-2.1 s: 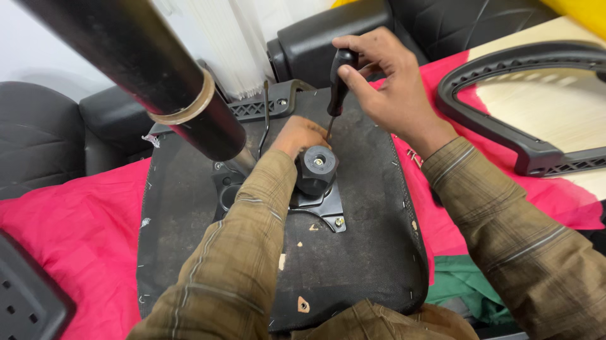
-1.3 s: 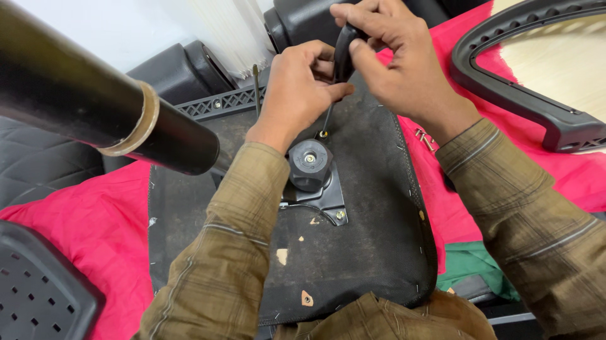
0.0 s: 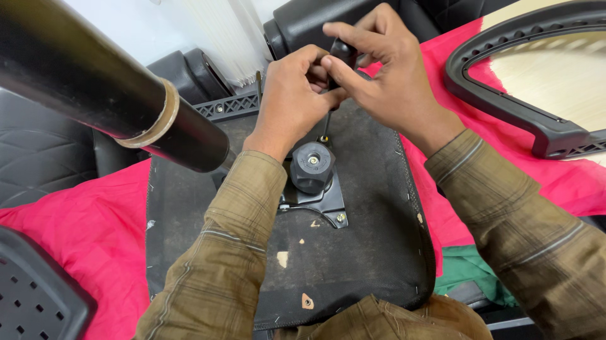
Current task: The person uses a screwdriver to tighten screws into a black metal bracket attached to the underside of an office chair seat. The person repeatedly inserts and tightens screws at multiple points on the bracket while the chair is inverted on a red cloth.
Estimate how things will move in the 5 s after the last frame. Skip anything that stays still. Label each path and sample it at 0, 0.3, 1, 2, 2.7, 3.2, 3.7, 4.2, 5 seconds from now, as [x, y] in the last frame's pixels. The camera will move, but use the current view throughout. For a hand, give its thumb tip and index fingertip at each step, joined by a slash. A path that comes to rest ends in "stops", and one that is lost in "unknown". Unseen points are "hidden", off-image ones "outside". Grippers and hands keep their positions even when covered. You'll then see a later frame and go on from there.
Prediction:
black-handled screwdriver: [336, 77] [345, 75] [462, 134] [479, 166] [283, 221] [223, 215] [231, 224] [230, 236] [157, 240]
small metal screw: hidden hidden hidden hidden [268, 227] [214, 221] [213, 226] [212, 231] [218, 231]
left hand: [346, 93]/[327, 75] [351, 85]/[348, 54] [438, 133]/[441, 128] [443, 148]/[445, 149] [244, 233]/[242, 233] [209, 248]/[202, 239] [209, 249]/[205, 247] [213, 244]/[205, 235] [223, 233]/[217, 228]
right hand: [330, 62]/[328, 28] [338, 77]/[345, 18] [451, 145]/[458, 135] [446, 130]/[447, 130] [267, 233]/[272, 223] [212, 225]/[218, 218] [221, 228]/[224, 223] [222, 242]/[216, 229] [158, 239]/[141, 209]

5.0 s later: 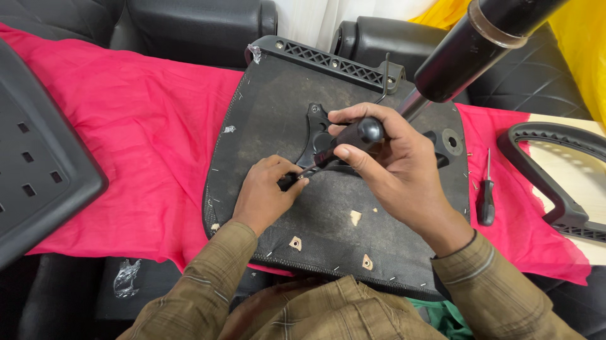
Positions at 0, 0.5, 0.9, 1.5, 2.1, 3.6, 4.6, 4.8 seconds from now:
black-handled screwdriver: [336, 151] [340, 151] [330, 156] [320, 155] [315, 163] [311, 141] [313, 147] [317, 144]
small metal screw: [299, 177] [300, 175] [299, 175] [300, 177] [302, 176] [305, 194] [308, 195] [304, 188]
left hand: [305, 182]/[297, 174] [305, 180]/[299, 173] [305, 179]/[300, 172] [302, 183]/[299, 174] [304, 182]/[298, 174] [315, 168]/[311, 141] [306, 168]/[312, 144] [311, 172]/[310, 149]
right hand: [341, 151]/[343, 113] [337, 155]/[339, 119] [327, 166]/[327, 113] [336, 167]/[315, 128] [311, 180]/[308, 137] [306, 160]/[303, 118] [316, 159]/[299, 118] [311, 161]/[303, 121]

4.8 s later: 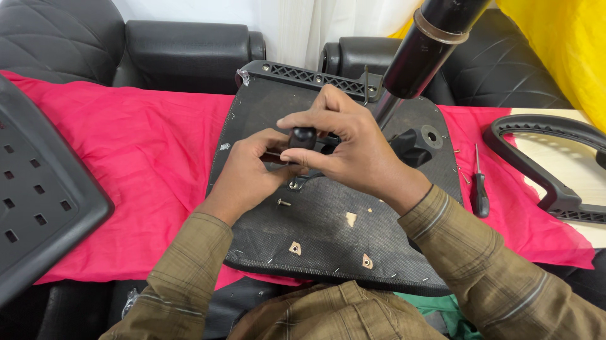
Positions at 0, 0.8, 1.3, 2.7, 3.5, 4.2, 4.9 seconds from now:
black-handled screwdriver: [301, 144] [300, 140] [298, 139] [304, 134] [307, 131] [302, 145] [305, 141]
left hand: [300, 171]/[296, 150] [299, 168]/[296, 148] [303, 171]/[297, 152] [300, 167]/[296, 148] [301, 169]/[299, 146] [292, 199]/[286, 179] [295, 196]/[288, 183]
right hand: [297, 159]/[286, 124] [293, 156]/[290, 118] [289, 155]/[293, 119] [297, 150]/[296, 115] [296, 146]/[306, 112] [298, 141]/[283, 94] [295, 149]/[288, 100]

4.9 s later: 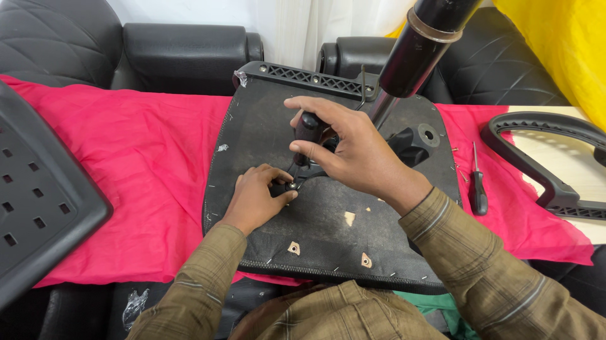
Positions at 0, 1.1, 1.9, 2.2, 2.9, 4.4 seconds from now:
black-handled screwdriver: [304, 142] [312, 142] [303, 138] [303, 142] [300, 130] [298, 138]
left hand: [294, 196]/[288, 183] [292, 188]/[291, 180] [310, 166]/[308, 144] [306, 162]/[303, 144] [304, 164]/[295, 151] [297, 165]/[296, 151]
right hand: [294, 150]/[286, 101] [304, 151]/[300, 101] [293, 138]/[287, 113] [303, 141]/[279, 103] [289, 142]/[282, 100] [296, 145]/[286, 108]

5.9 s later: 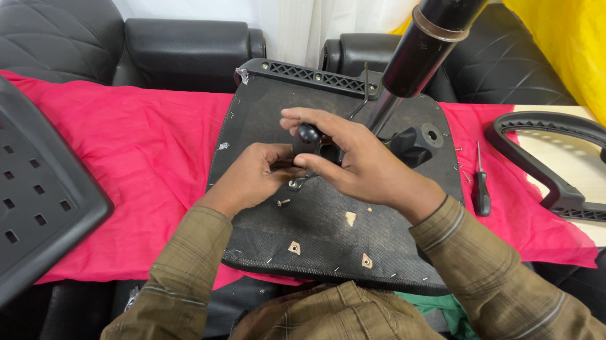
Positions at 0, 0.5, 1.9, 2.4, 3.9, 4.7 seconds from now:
black-handled screwdriver: [304, 147] [297, 135] [293, 147] [309, 137] [362, 123] [335, 68]
small metal screw: [283, 202] [283, 202] [283, 202] [284, 203] [304, 116] [304, 112]
left hand: [301, 173]/[306, 167] [314, 148]/[309, 109] [270, 138]/[280, 113] [276, 218]/[282, 200] [297, 114]/[302, 115] [305, 117]/[305, 109]
right hand: [300, 164]/[290, 117] [288, 151]/[289, 105] [299, 159]/[278, 105] [301, 145]/[314, 114] [344, 131]/[364, 105] [334, 75]/[362, 38]

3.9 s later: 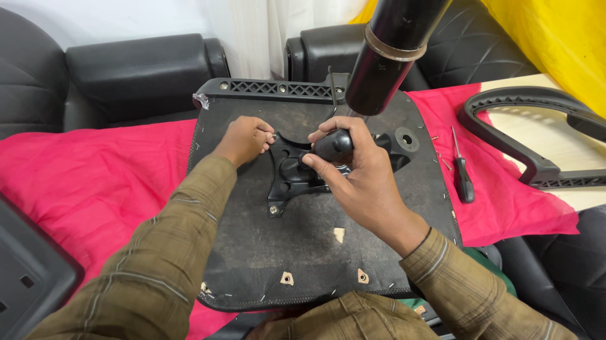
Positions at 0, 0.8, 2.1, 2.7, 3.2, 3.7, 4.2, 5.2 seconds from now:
black-handled screwdriver: [327, 148] [288, 95] [274, 94] [269, 87] stops
left hand: [267, 133]/[273, 133] [275, 137]/[274, 129] [278, 140]/[275, 132] stops
right hand: [309, 160]/[325, 130] [290, 100]/[310, 62] [266, 79]/[264, 54] [267, 63]/[262, 24] [264, 76]/[261, 47] [259, 66]/[255, 40] [266, 69]/[255, 29] [266, 70]/[259, 31]

